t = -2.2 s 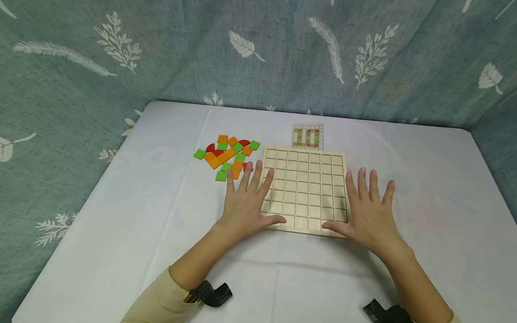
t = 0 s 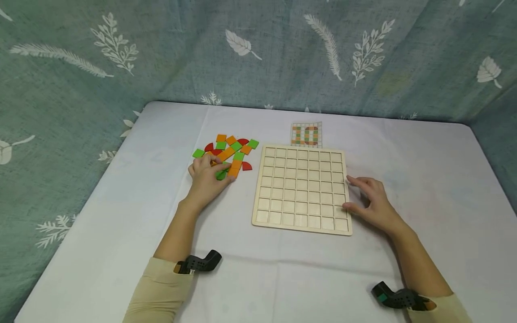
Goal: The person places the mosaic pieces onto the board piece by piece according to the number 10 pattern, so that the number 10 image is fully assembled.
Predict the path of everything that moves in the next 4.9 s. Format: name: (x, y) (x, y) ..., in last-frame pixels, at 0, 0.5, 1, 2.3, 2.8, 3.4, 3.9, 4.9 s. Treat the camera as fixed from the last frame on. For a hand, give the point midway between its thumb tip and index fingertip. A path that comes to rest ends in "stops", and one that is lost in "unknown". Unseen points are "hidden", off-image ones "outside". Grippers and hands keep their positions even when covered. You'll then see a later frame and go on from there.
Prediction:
orange square tile: (233, 172) (236, 176) (242, 185) (267, 161) stops
left hand: (224, 171) (225, 176) (231, 185) (256, 160) (256, 159) (231, 164) (210, 170) (217, 179)

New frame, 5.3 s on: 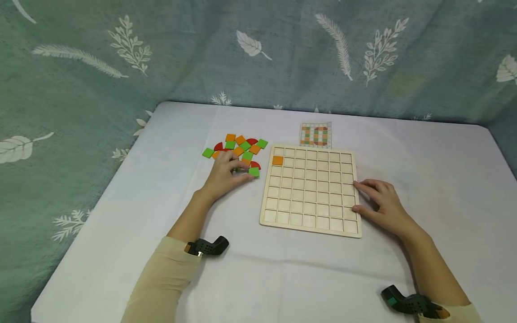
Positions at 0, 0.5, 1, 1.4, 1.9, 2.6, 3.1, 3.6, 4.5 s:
green square tile: (254, 172) (272, 161) (285, 160) (290, 160) stops
left hand: (240, 174) (259, 163) (273, 161) (277, 160) (272, 160) (241, 162) (235, 163) (236, 167) (238, 174)

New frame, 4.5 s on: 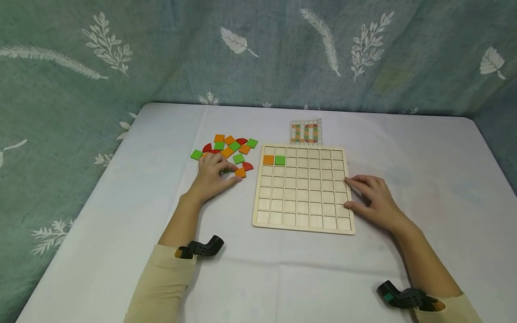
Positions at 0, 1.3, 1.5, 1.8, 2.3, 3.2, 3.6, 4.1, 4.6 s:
orange square tile: (240, 173) (270, 174) (274, 176) (276, 175) stops
left hand: (229, 176) (257, 176) (262, 176) (266, 174) (266, 174) (265, 174) (264, 172) (246, 172) (217, 168)

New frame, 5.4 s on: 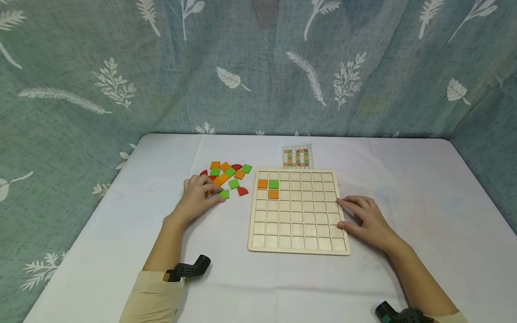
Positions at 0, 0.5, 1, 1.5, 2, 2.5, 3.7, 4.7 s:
green square tile: (225, 194) (232, 198) (243, 202) (261, 202) (273, 203) stops
left hand: (215, 195) (222, 200) (234, 205) (252, 205) (263, 204) (263, 205) (229, 201) (200, 190)

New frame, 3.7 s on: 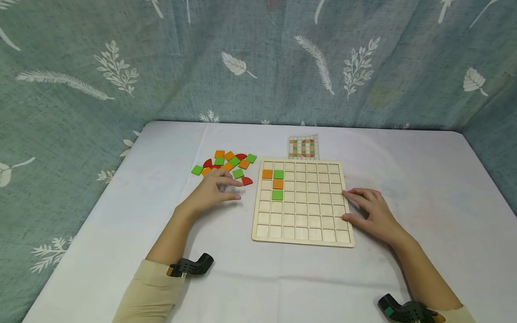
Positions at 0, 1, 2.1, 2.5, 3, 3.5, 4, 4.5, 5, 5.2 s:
orange square tile: (212, 179) (212, 179) (226, 188) (234, 192) (250, 197) (265, 202) (267, 204) (277, 205) stops
left hand: (233, 192) (203, 181) (215, 189) (224, 192) (239, 197) (255, 203) (257, 206) (266, 206) stops

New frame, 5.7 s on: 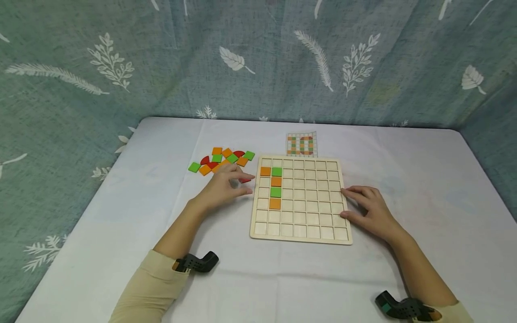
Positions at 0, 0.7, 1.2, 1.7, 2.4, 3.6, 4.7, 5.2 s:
green square tile: (236, 171) (236, 171) (235, 170) (237, 173) (249, 182) (274, 216) stops
left hand: (244, 185) (228, 172) (225, 172) (227, 176) (239, 185) (264, 218) (254, 204) (229, 181)

